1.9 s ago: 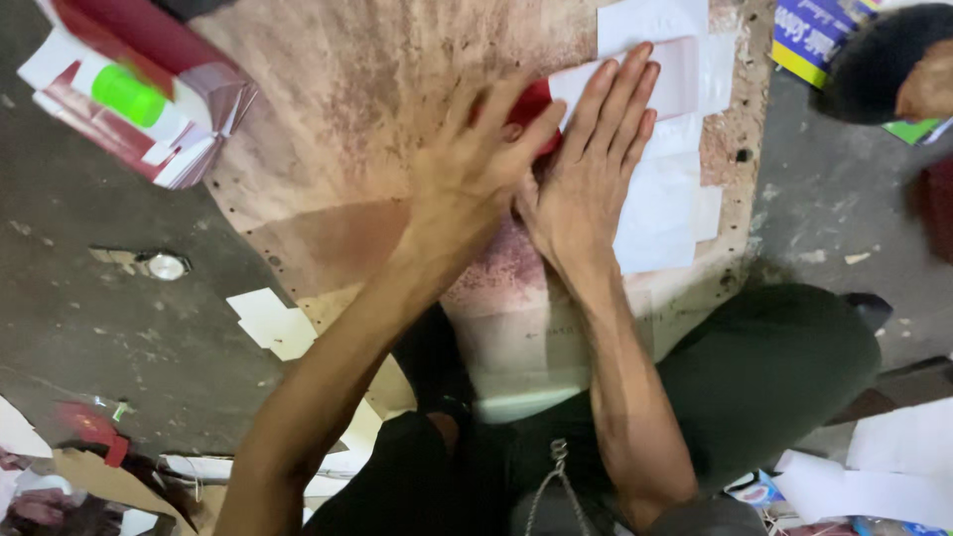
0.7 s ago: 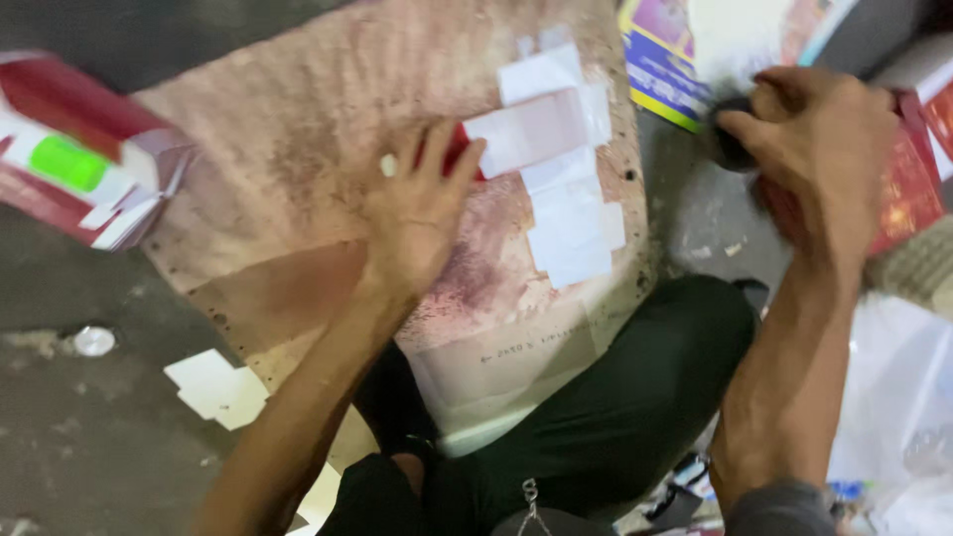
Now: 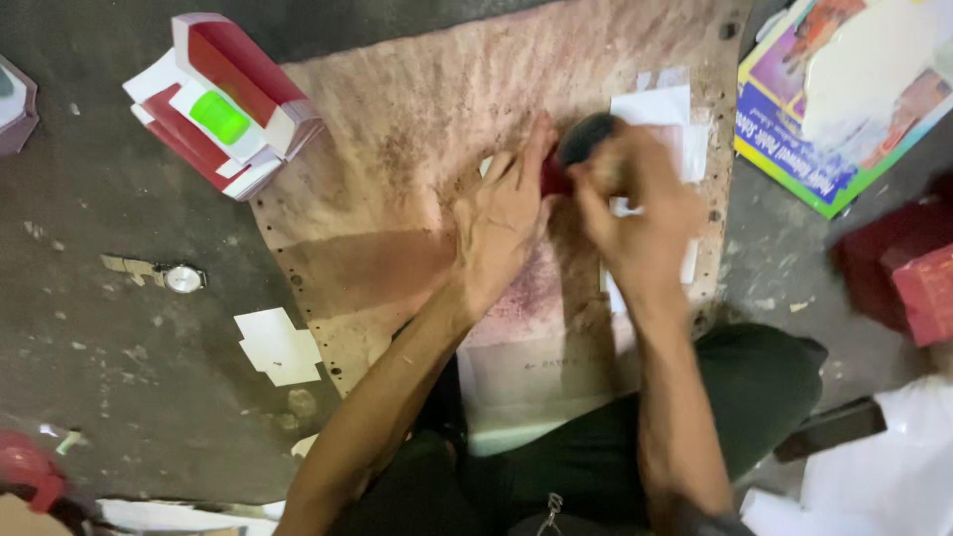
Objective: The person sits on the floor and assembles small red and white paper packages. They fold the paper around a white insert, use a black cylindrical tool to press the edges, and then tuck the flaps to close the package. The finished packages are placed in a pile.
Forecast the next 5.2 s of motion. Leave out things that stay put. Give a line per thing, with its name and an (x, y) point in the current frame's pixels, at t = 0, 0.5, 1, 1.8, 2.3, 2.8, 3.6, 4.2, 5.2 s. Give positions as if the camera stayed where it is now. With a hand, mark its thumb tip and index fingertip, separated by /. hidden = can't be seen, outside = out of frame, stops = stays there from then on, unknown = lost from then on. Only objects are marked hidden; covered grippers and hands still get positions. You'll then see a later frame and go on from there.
black pressing tool with wooden handle: (596, 149) (660, 112) (921, 153) (605, 167) (665, 114) (632, 169) (663, 152) (608, 189) (611, 167)
stack of red and white paper packets: (557, 171) (576, 143) (622, 161) (596, 131) (578, 130) (568, 167) (590, 149) (588, 150) (582, 127)
left hand: (546, 201)/(531, 115) (537, 192)/(522, 118) (574, 204)/(553, 127) (558, 186)/(538, 103) (569, 181)/(534, 105) (555, 197)/(524, 115) (575, 183)/(542, 93) (573, 190)/(540, 111) (561, 185)/(552, 131)
right hand: (599, 173)/(651, 125) (638, 154)/(674, 106) (882, 149)/(913, 135) (595, 174)/(642, 122) (657, 153)/(694, 102) (603, 200)/(647, 151) (645, 138)/(684, 90) (614, 172)/(645, 137) (596, 171)/(648, 131)

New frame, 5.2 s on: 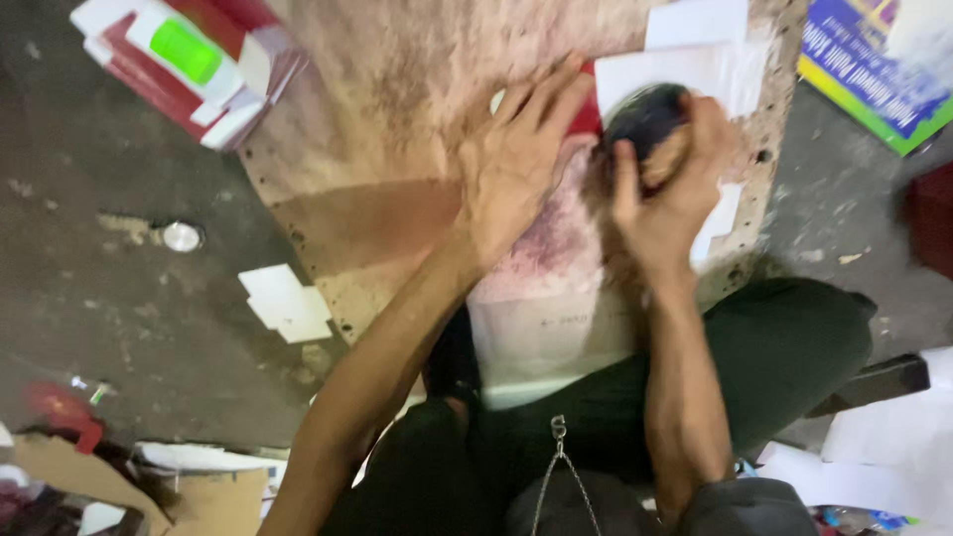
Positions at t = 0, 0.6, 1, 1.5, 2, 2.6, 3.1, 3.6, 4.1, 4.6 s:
black pressing tool with wooden handle: (651, 134) (934, 108) (934, 108) (934, 108) (934, 108) (934, 108) (934, 108) hidden hidden hidden
stack of red and white paper packets: (618, 82) (638, 132) (652, 154) (651, 114) (683, 122) (515, 282) (489, 289) (490, 270) stops
left hand: (589, 152)/(581, 88) (527, 151)/(577, 91) (587, 128)/(614, 44) (591, 128)/(616, 74) (612, 118)/(637, 89) (494, 306)/(487, 267) (457, 284)/(479, 253) (473, 319)/(474, 282) (486, 321)/(475, 278) (493, 323)/(472, 274)
right hand: (631, 137)/(701, 90) (602, 186)/(760, 99) (612, 199)/(723, 98) (637, 201)/(713, 139) (575, 296)/(599, 267) (523, 293)/(537, 291) (517, 328)/(517, 333) (531, 235)/(538, 207) (520, 254)/(538, 224) (527, 243)/(534, 229)

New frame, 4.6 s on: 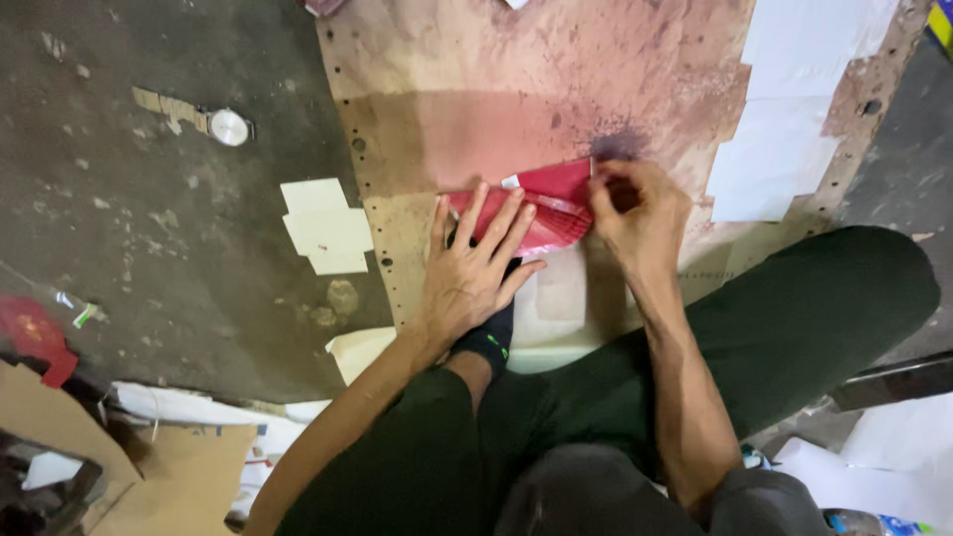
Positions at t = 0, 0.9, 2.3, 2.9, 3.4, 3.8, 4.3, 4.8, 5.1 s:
stack of red and white paper packets: (539, 205) (528, 205) (529, 194) (522, 204) (524, 198) (519, 209) (519, 199) (519, 198) (521, 217)
left hand: (539, 265)/(528, 203) (537, 267)/(522, 204) (534, 261)/(525, 205) (531, 265)/(521, 209) (528, 266)/(518, 211) (525, 268)/(512, 214) (524, 264)/(514, 212) (521, 266)/(511, 211) (525, 266)/(505, 210)
right hand: (593, 175)/(602, 161) (552, 200)/(581, 163) (561, 185)/(586, 161) (544, 205)/(573, 170) (547, 199)/(569, 170) (542, 202)/(568, 177) (548, 198)/(572, 168) (551, 184)/(573, 159) (564, 182)/(569, 167)

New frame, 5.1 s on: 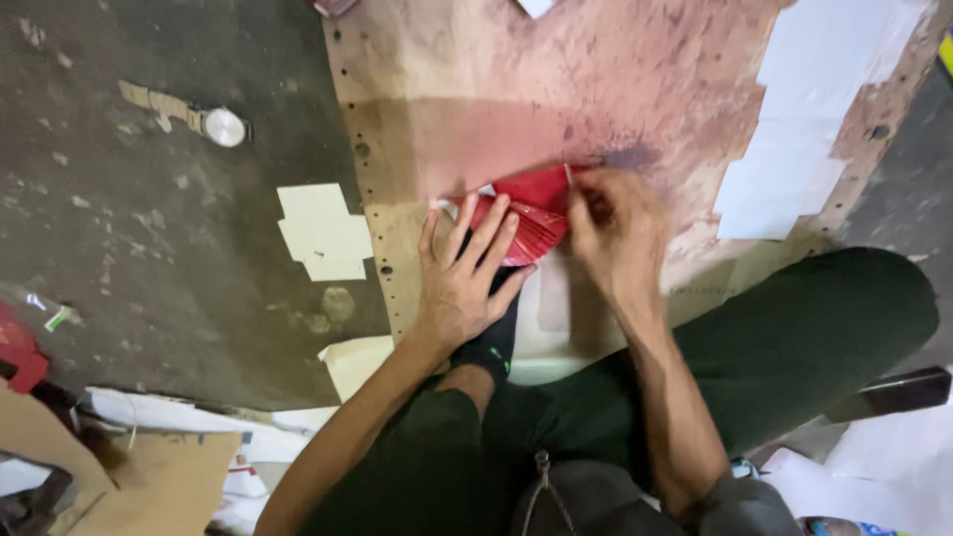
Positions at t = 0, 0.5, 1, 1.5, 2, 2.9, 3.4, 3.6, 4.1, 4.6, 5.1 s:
stack of red and white paper packets: (527, 211) (530, 203) (520, 182) (520, 173) (519, 199) (514, 192) (516, 174) (515, 194) (515, 180) stops
left hand: (529, 261)/(512, 204) (528, 254)/(510, 197) (524, 252)/(509, 198) (521, 248)/(509, 197) (514, 247)/(503, 194) (516, 246)/(496, 189) (515, 244)/(496, 185) (513, 247)/(492, 189) stops
right hand: (574, 176)/(580, 161) (557, 176)/(571, 158) (537, 196)/(566, 157) (537, 187)/(562, 151) (531, 192)/(554, 165) (525, 191)/(553, 157) (520, 200)/(550, 156) (532, 179)/(551, 156) (523, 197)/(551, 156) (514, 202)/(543, 163) (508, 204)/(538, 156)

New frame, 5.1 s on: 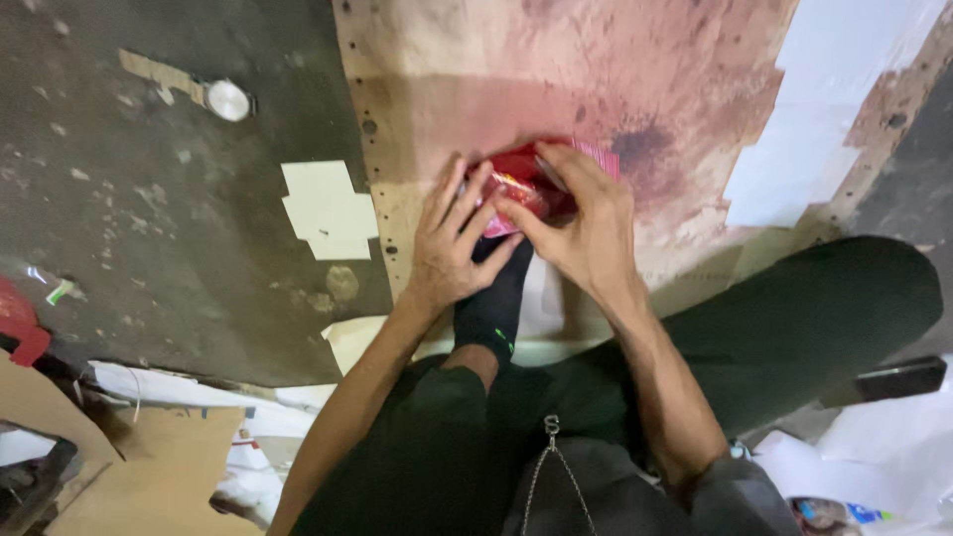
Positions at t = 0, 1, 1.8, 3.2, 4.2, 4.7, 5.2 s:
stack of red and white paper packets: (521, 182) (523, 182) (513, 198) (523, 173) (587, 200) stops
left hand: (516, 248)/(500, 200) (516, 252)/(492, 197) (515, 254)/(486, 200) (503, 241)/(481, 195) (589, 291)/(605, 199) outside outside
right hand: (517, 211)/(547, 165) (518, 207)/(545, 167) (540, 187)/(553, 165) (510, 205)/(538, 162) (607, 205)/(626, 180) (679, 199)/(716, 167) (666, 218)/(690, 187)

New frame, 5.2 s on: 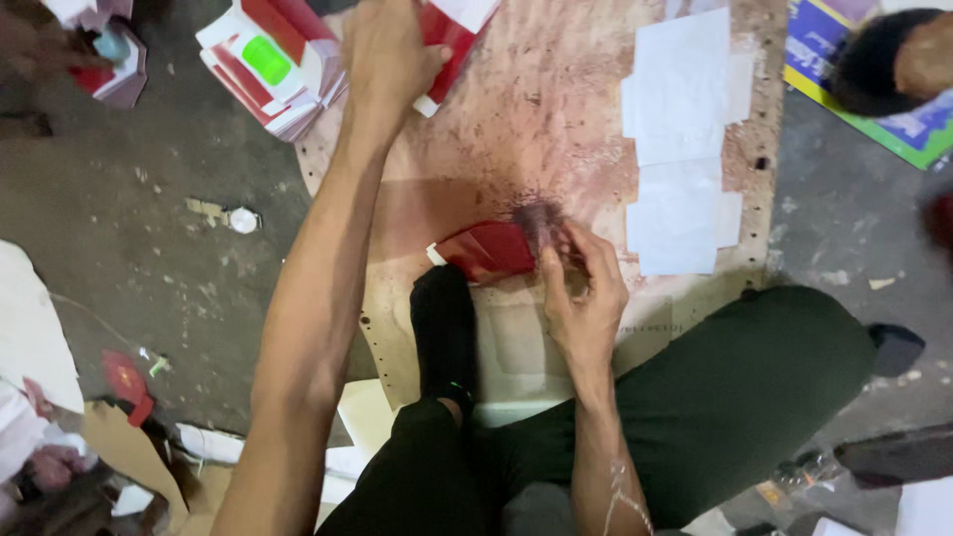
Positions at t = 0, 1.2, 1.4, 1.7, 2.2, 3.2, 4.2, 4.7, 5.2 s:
stack of red and white paper packets: (451, 37) (454, 273) (451, 272) (450, 260) (448, 268) (432, 263) (433, 265) (424, 267) (414, 253)
left hand: (445, 38)/outside (464, 264)/(476, 235) (461, 251)/(478, 222) (451, 253)/(472, 230) (451, 295)/(452, 263) (469, 303)/(455, 259) (468, 303)/(453, 257) (467, 303)/(453, 254) (463, 294)/(445, 247)
right hand: (552, 252)/(568, 223) (493, 276)/(514, 284) (515, 281)/(541, 274) (541, 320)/(525, 262) (524, 241)/(539, 230) (489, 255)/(508, 226) (495, 241)/(499, 227) (480, 246)/(487, 230) (460, 260)/(476, 228)

